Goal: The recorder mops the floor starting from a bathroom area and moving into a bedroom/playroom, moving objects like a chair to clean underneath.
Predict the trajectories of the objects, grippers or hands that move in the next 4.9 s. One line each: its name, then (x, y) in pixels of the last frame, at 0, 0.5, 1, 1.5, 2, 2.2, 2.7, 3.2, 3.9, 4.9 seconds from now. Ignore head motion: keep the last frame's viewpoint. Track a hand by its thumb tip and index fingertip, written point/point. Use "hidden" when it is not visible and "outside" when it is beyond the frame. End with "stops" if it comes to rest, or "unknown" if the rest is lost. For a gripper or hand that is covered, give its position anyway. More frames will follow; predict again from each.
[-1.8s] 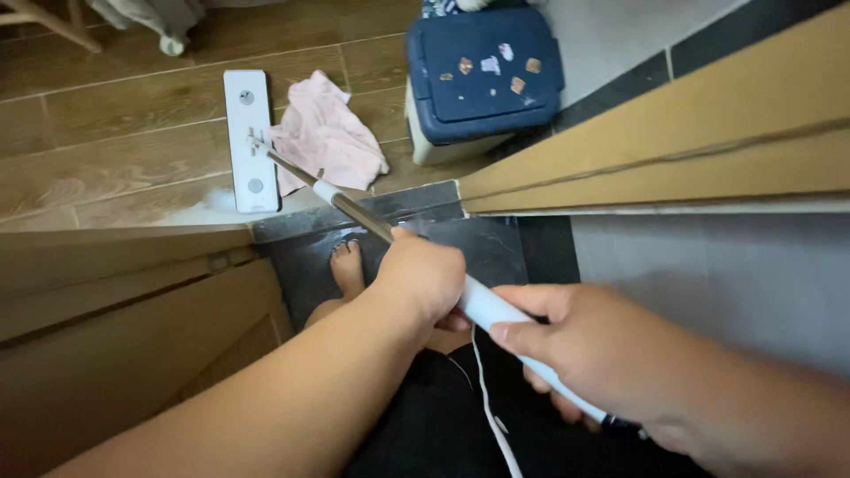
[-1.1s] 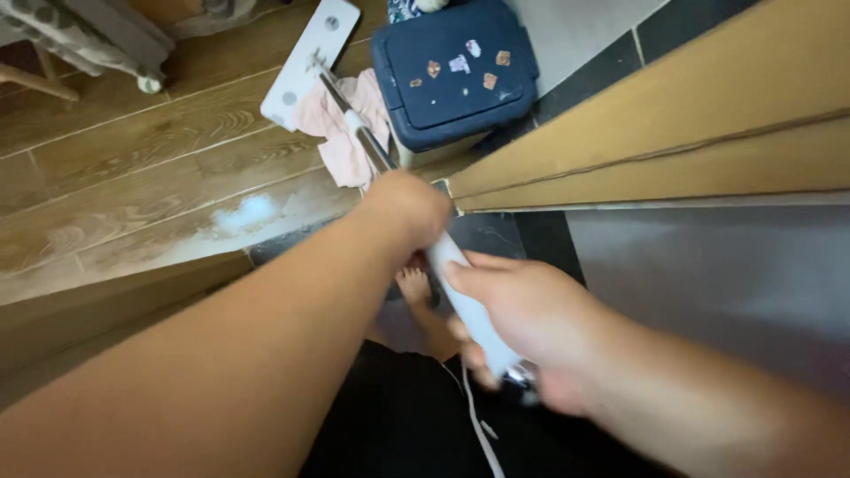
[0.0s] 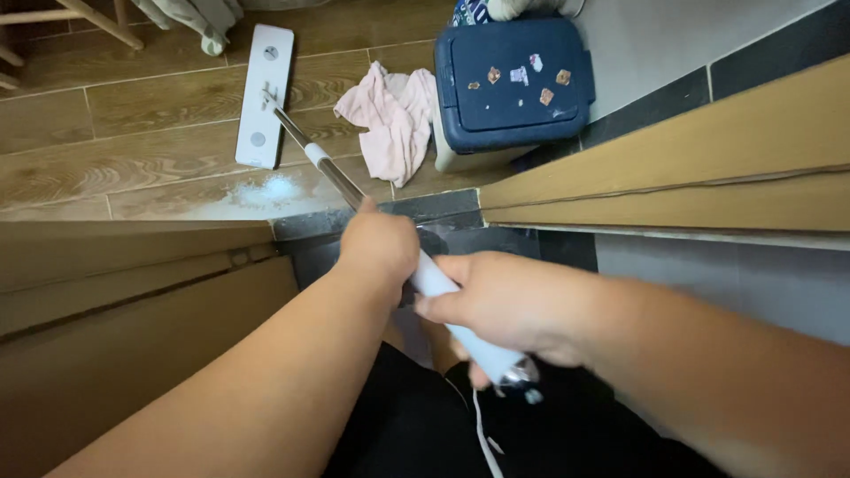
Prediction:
white flat mop with metal pole: (316, 154) (360, 175) (403, 218) (412, 225) (412, 225) (412, 225) (412, 225) (412, 225) (357, 174) (339, 127)
pale pink towel: (390, 119) (390, 119) (390, 119) (390, 119) (413, 125) (414, 130) (407, 123) (391, 122) (479, 73) (522, 178)
left hand: (405, 232)/(391, 221) (394, 203)/(392, 200) (381, 192)/(380, 188) (400, 171)/(395, 171) (430, 169)/(426, 170) (438, 169)/(434, 170) (418, 164)/(414, 165) (436, 167)/(441, 155) (407, 219)/(417, 210) (404, 185)/(411, 173)
right hand: (420, 303)/(420, 313) (426, 251)/(435, 257) (415, 219)/(428, 229) (421, 184)/(420, 157) (432, 180)/(432, 157) (432, 179)/(432, 156) (422, 179)/(427, 148) (437, 161)/(437, 151) (542, 56)/(552, 43) (537, 222)/(520, 258)

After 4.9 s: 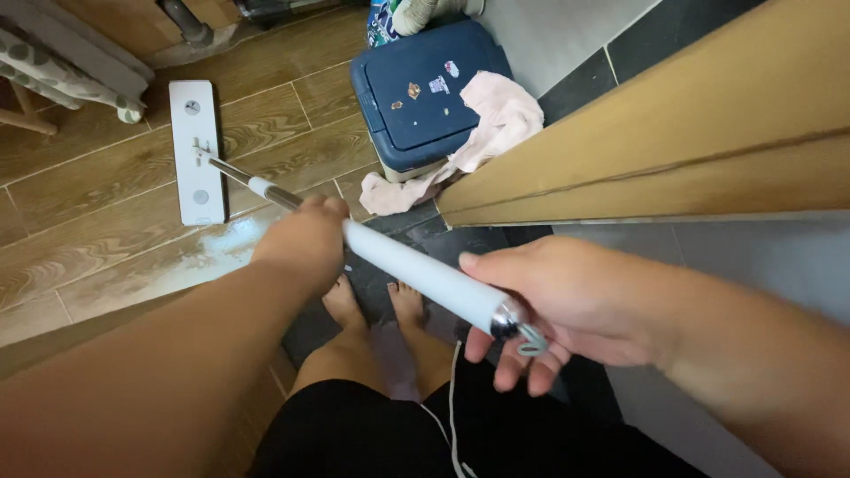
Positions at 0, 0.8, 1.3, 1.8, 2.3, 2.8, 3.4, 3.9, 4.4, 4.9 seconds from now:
white flat mop with metal pole: (262, 187) (336, 191) (351, 140) (398, 236) (346, 280) (261, 288) (400, 248) (388, 195) (370, 173) (371, 269)
left hand: (333, 246)/(339, 229) (456, 288)/(463, 268) (405, 260)/(422, 239) (499, 393)/(500, 375) (465, 435)/(460, 410) (394, 398)/(368, 378) (508, 426)/(513, 387) (450, 336)/(459, 311) (414, 317)/(432, 289) (451, 444)/(464, 415)
right hand: (464, 277)/(461, 310) (513, 319)/(529, 345) (437, 293)/(425, 282) outside/(540, 433) outside outside/(379, 440) outside/(558, 453) (470, 431)/(476, 377) (461, 372)/(449, 342) outside

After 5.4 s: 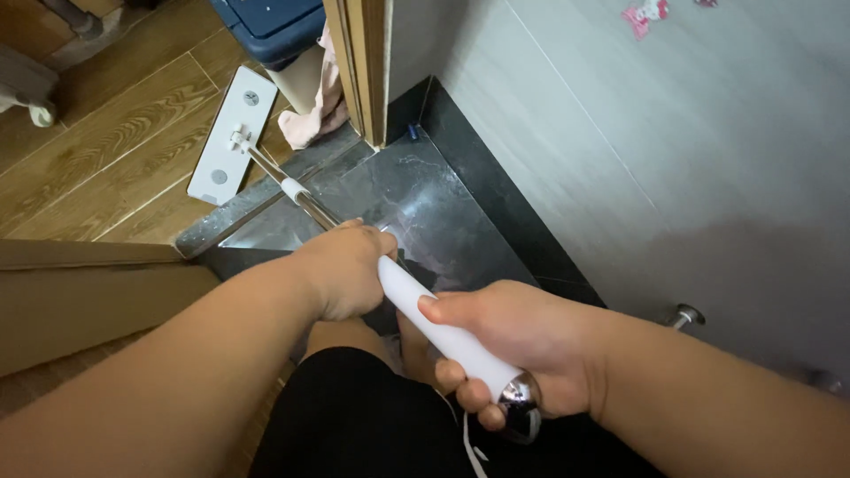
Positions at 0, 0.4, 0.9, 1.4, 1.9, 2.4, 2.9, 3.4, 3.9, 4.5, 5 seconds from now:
white flat mop with metal pole: (294, 190) (284, 213) (280, 252) (369, 398) (351, 335) (391, 420) outside outside outside outside outside
left hand: (374, 286)/(387, 272) (356, 333)/(365, 310) (339, 281)/(335, 275) (370, 347)/(377, 327) (388, 341)/(371, 327) (372, 390)/(366, 379) outside outside outside outside outside
right hand: (424, 306)/(421, 339) (400, 402)/(385, 383) outside/(421, 446) outside outside outside outside outside outside outside outside

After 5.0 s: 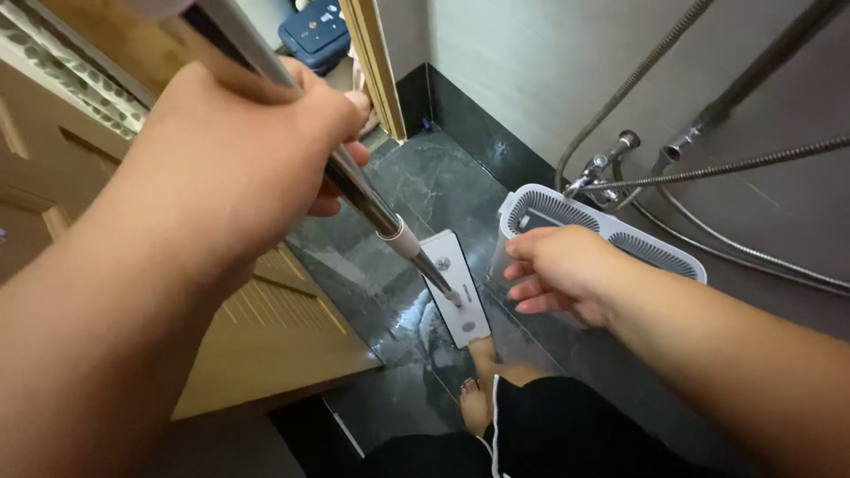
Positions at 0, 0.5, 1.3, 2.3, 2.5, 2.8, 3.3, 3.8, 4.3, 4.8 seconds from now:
white flat mop with metal pole: (401, 239) (443, 261) (388, 268) (281, 326) (258, 366) (339, 355) (410, 308) (390, 280) (523, 288) (532, 294)
left hand: (356, 104)/(349, 131) (423, 202)/(405, 234) (414, 254)/(393, 267) (227, 312)/(219, 295) (227, 351)/(211, 341) (217, 370)/(214, 343) (388, 361)/(391, 309) (435, 313)/(432, 317) (520, 238)/(507, 243) (508, 248)/(506, 264)
right hand: (515, 251)/(511, 258) (530, 262)/(526, 267) (489, 264)/(487, 270) (453, 280)/(454, 271) (401, 331)/(383, 279) (380, 369)/(359, 334) (386, 330)/(406, 286) (428, 330)/(419, 271) (500, 309)/(501, 298) (519, 314)/(496, 271)

